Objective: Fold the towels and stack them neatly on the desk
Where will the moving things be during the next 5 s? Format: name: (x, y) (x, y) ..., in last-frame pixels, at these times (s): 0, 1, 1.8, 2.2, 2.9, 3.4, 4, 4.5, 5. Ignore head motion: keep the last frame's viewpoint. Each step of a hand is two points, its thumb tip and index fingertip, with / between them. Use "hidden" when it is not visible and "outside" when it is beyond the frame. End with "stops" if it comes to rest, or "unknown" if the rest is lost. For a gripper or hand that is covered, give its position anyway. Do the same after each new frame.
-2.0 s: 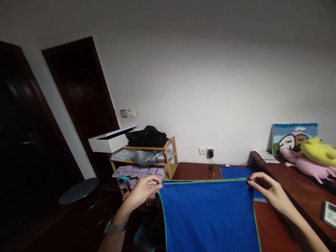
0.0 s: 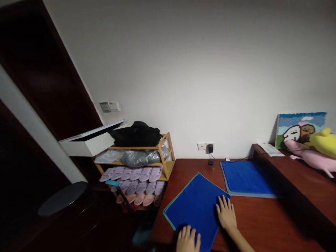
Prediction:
left hand: (196, 233)/(196, 228) (187, 210)/(189, 199) (210, 191)/(210, 183) (196, 187)/(196, 181) (206, 187)/(206, 179) (189, 184)/(187, 178) (200, 198)/(197, 188) (191, 199)/(188, 190) (202, 200)/(200, 189)
right hand: (217, 204)/(219, 196) (215, 199)/(216, 190) (214, 189)/(216, 182) (214, 189)/(216, 182) (214, 187)/(216, 180) (214, 187)/(216, 180) (214, 188)/(216, 181) (215, 194)/(216, 186) (216, 202)/(217, 193)

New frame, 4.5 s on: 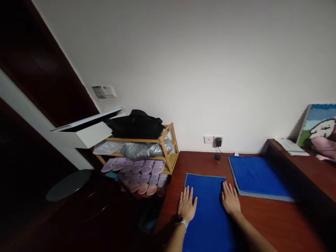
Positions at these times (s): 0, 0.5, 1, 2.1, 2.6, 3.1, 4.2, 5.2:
left hand: (195, 197)/(192, 186) (208, 199)/(206, 187) (201, 206)/(199, 194) (185, 229)/(181, 214) (227, 228)/(225, 213) (190, 232)/(184, 216) (208, 211)/(205, 198) (191, 209)/(185, 198)
right hand: (223, 193)/(223, 184) (223, 203)/(225, 192) (222, 203)/(224, 192) (223, 217)/(225, 204) (226, 232)/(226, 217) (227, 233)/(229, 216) (225, 220)/(225, 206) (222, 198)/(223, 188)

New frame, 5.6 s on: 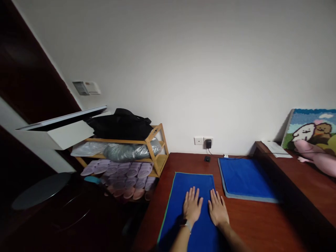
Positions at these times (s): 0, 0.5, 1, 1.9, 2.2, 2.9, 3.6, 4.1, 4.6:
blue towel with green trim: (193, 210) (193, 210) (193, 210) (193, 210) (193, 210) (193, 210) (193, 210) (181, 208) (182, 218)
stack of blue and gray towels: (246, 179) (246, 179) (246, 179) (246, 179) (246, 179) (250, 195) (253, 227) stops
left hand: (200, 198)/(197, 188) (181, 196)/(177, 187) (181, 196)/(177, 186) (173, 196)/(169, 186) (180, 223)/(179, 209) (167, 223)/(168, 209) unknown

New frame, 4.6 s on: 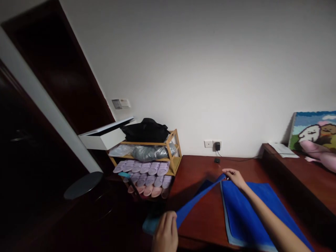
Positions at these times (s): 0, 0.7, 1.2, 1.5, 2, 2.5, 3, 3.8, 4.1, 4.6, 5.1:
blue towel with green trim: (198, 198) outside (269, 215) (263, 173) (257, 208) (256, 212) (251, 208) (226, 212) (226, 209) stops
left hand: (172, 220)/(177, 217) (201, 234)/(205, 239) (225, 175)/(224, 171) (226, 172)/(227, 170) (230, 229)/(233, 228) (229, 238)/(235, 241) (259, 250)/(251, 218) (219, 224)/(220, 210) (219, 196)/(218, 187) (212, 187)/(210, 178) (211, 186)/(209, 178)
right hand: (222, 170)/(221, 171) outside (309, 181)/(307, 184) (309, 174)/(303, 172) (313, 239)/(306, 233) (312, 251)/(304, 245) (284, 236)/(279, 221) (250, 222)/(249, 214) (226, 192)/(224, 185) (234, 187)/(234, 179) (234, 187)/(235, 179)

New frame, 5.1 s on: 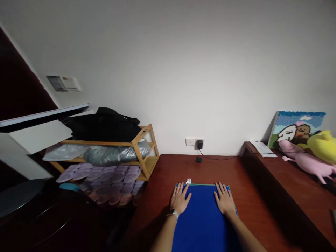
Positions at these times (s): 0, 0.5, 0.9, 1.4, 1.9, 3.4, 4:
left hand: (189, 193)/(188, 183) (205, 204)/(204, 192) (190, 216)/(186, 202) (203, 223)/(204, 207) (187, 242)/(185, 222) (185, 217)/(178, 205) (189, 189)/(186, 181)
right hand: (214, 193)/(216, 183) (215, 192)/(217, 183) (215, 194)/(217, 185) (223, 233)/(223, 216) (230, 239)/(231, 222) (228, 215)/(230, 205) (219, 194)/(221, 185)

